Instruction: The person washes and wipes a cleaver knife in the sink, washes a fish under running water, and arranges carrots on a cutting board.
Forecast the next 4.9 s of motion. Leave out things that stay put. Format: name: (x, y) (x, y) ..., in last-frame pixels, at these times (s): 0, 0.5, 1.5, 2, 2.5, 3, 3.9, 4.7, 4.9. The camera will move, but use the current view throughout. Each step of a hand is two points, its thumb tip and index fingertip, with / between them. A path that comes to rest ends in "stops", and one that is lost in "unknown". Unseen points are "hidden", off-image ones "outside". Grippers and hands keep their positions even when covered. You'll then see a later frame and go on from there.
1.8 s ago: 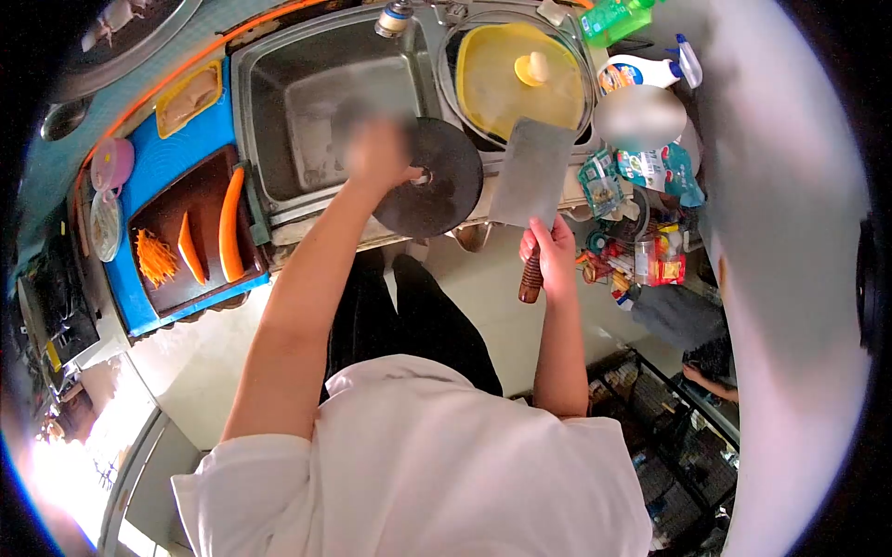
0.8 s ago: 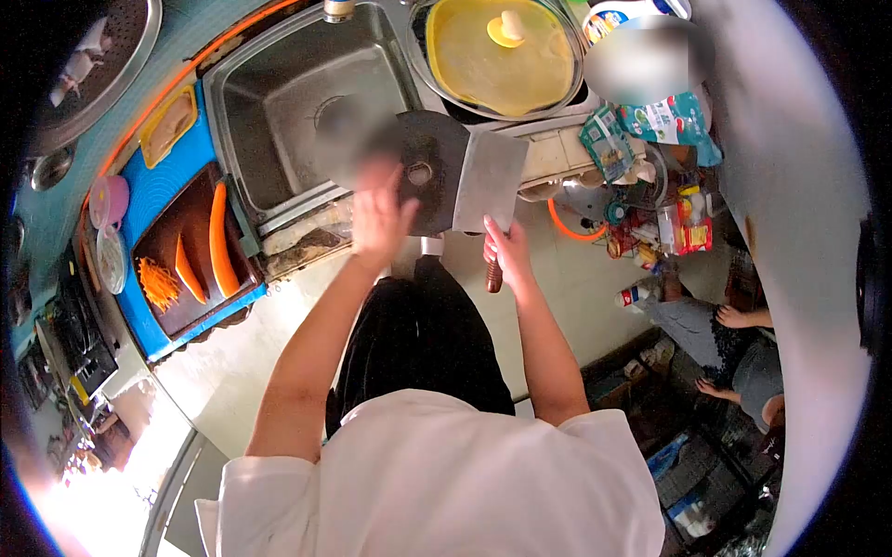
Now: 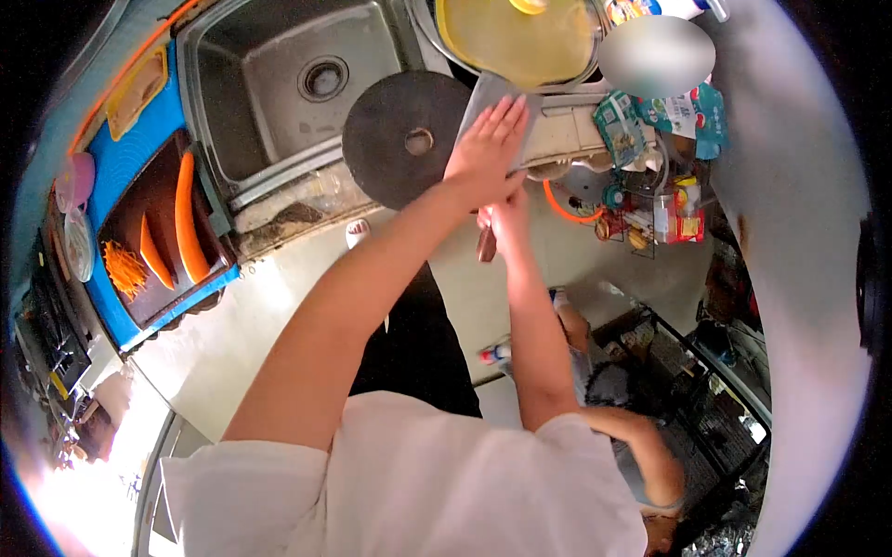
cleaver with wooden handle: (492, 139) (478, 197) (493, 169) (487, 192) (497, 139) (497, 162) (494, 195) (576, 183) (538, 181)
left hand: (525, 172)/(525, 109) (504, 234)/(510, 174) (513, 201)/(529, 139) (514, 215)/(522, 153) (523, 165)/(535, 106) (527, 197)/(535, 137) (523, 213)/(527, 152) (441, 219)/(420, 145) (405, 223)/(418, 150)
right hand: (487, 188)/(489, 197) (469, 236)/(471, 238) (480, 206)/(482, 210) (477, 233)/(483, 226) (489, 173)/(491, 185) (492, 218)/(494, 215) (493, 233)/(494, 236) (559, 225)/(554, 243) (527, 229)/(526, 241)

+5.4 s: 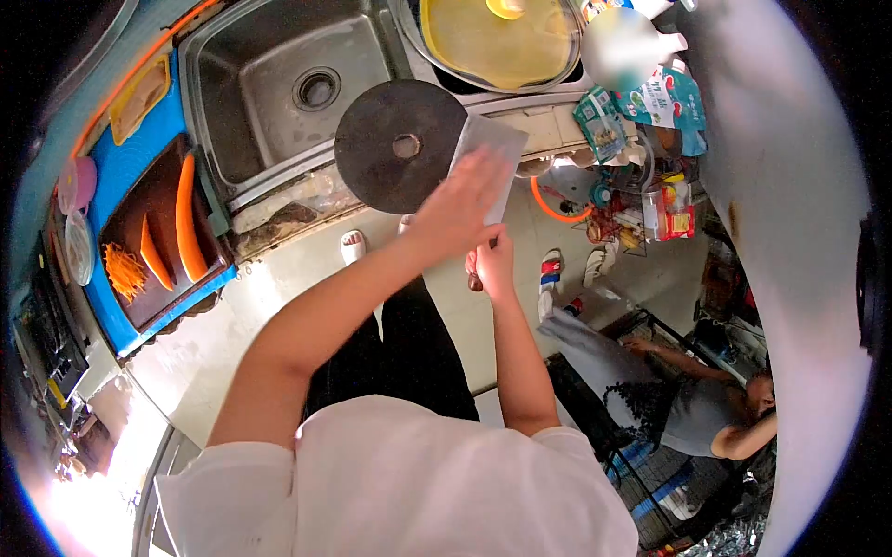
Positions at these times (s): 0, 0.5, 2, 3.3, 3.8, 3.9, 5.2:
cleaver with wooden handle: (486, 175) (464, 198) (475, 206) (480, 137) (476, 186) (478, 199) (482, 166)
left hand: (503, 229)/(504, 162) (495, 219)/(501, 157) (499, 219)/(513, 165) (507, 157)/(520, 99) (507, 196)/(521, 139) (502, 217)/(516, 160) (510, 182)/(524, 125)
right hand: (476, 224)/(477, 234) (461, 237)/(464, 237) (469, 239)/(471, 246) (471, 194)/(471, 199) (472, 223)/(470, 236) (470, 236)/(469, 250) (478, 209)/(473, 210)

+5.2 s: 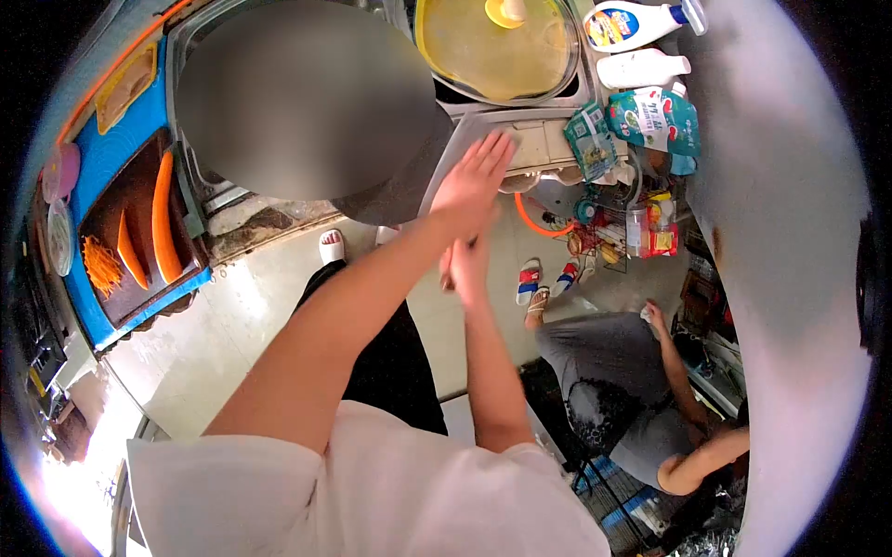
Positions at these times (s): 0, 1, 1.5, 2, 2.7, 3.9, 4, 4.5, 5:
cleaver with wooden handle: (466, 181) (414, 179) (410, 184) (397, 210) (398, 212) (403, 180) (413, 152) (398, 204) (405, 168)
left hand: (493, 199)/(512, 142) (389, 249)/(393, 241) (395, 265)/(387, 266) (403, 286)/(397, 296) (401, 289)/(395, 293) (403, 264)/(398, 273) (412, 236)/(407, 245) (405, 284)/(399, 290) (400, 252)/(390, 258)
right hand: (458, 224)/(453, 225) (382, 277)/(398, 240) (380, 170)/(426, 130) (366, 199)/(400, 155) (371, 203)/(401, 160) (375, 173)/(403, 131) (382, 135)/(410, 96) (367, 196)/(389, 150) (379, 148)/(411, 106)

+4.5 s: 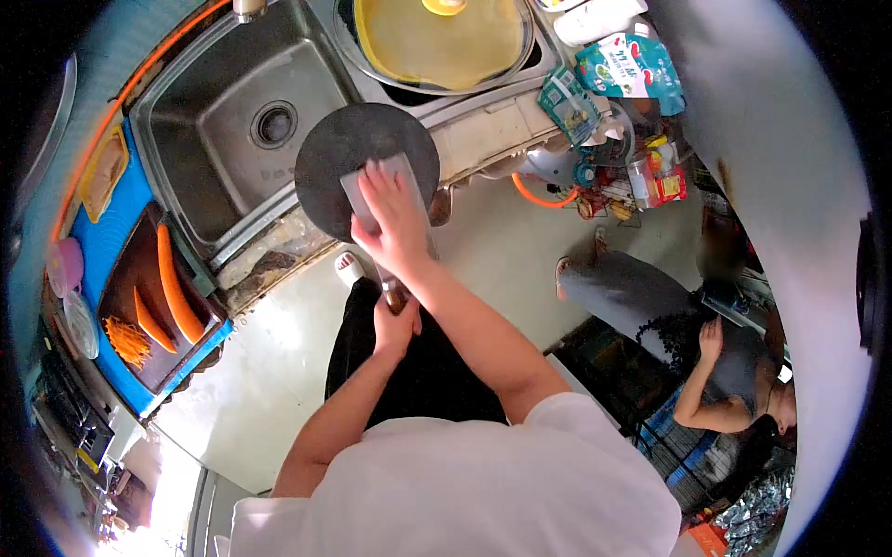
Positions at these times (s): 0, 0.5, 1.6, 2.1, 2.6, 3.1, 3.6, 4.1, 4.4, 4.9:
cleaver with wooden handle: (389, 219) (386, 182) (254, 267) (309, 212) (307, 212) (300, 238) (285, 190) (292, 196) (291, 172) (307, 224)
left hand: (417, 293)/(412, 300) (404, 263)/(396, 271) (316, 344)/(305, 347) (346, 292)/(342, 292) (342, 278)/(340, 287) (343, 291)/(345, 307) (318, 255)/(320, 273) (326, 259)/(328, 275) (320, 246)/(322, 264) (337, 284)/(337, 294)
right hand: (356, 220)/(363, 171) (354, 171)/(371, 123) (363, 168)/(315, 126) (271, 190)/(275, 127) (274, 222)/(260, 169) (264, 252)/(252, 197) (243, 202)/(235, 148) (248, 206)/(236, 157) (247, 188)/(238, 139) (262, 235)/(249, 187)

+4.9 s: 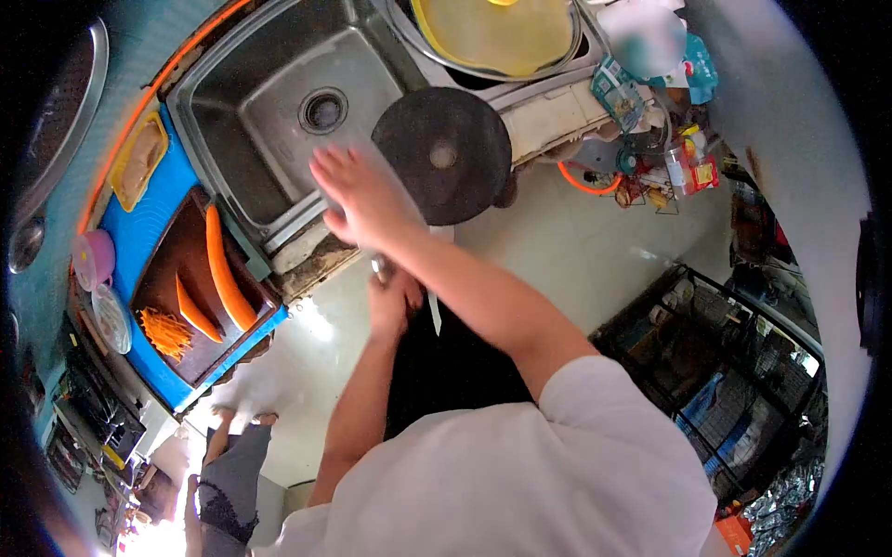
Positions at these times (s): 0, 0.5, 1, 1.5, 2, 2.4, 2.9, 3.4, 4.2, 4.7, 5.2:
cleaver with wooden handle: (376, 203) (376, 205) (362, 151) (370, 194) (375, 212) (372, 210) (346, 142) (369, 186) (542, 160) (521, 133) (517, 142)
left hand: (404, 265)/(404, 275) (407, 268)/(407, 282) (393, 218)/(392, 232) (410, 262)/(407, 273) (416, 276)/(412, 285) (412, 263)/(411, 278) (390, 209)/(389, 219) (399, 286)/(372, 278) (566, 241)/(562, 198) (553, 147)/(536, 95) (548, 163)/(543, 106)
right hand: (329, 214)/(317, 163) (329, 216)/(315, 169) (310, 160)/(299, 117) (326, 208)/(311, 168) (327, 214)/(306, 176) (329, 214)/(309, 177) (299, 143)/(279, 109) (423, 241)/(416, 215) (548, 202)/(546, 192) (525, 177)/(529, 159) (518, 180)/(531, 162)

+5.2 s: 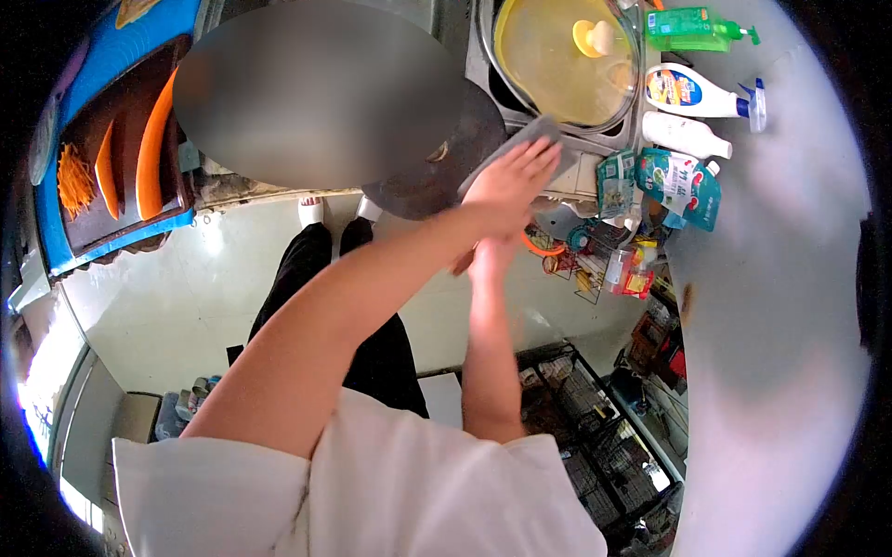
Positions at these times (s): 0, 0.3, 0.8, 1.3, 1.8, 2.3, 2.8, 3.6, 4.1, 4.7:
cleaver with wooden handle: (510, 174) (517, 150) (491, 198) (503, 175) (515, 149) (489, 200) (495, 192) (504, 168) (507, 156) (499, 194)
left hand: (526, 209)/(557, 159) (539, 181)/(573, 133) (513, 221)/(550, 175) (523, 205)/(564, 155) unknown
right hand: (489, 209)/(508, 198) (487, 199)/(508, 184) (470, 230)/(493, 218) (483, 214)/(498, 201) (487, 193)/(494, 182) (466, 234)/(483, 222) (472, 228)/(489, 214) (474, 213)/(489, 199) (474, 200)/(481, 192) (482, 225)/(500, 215)

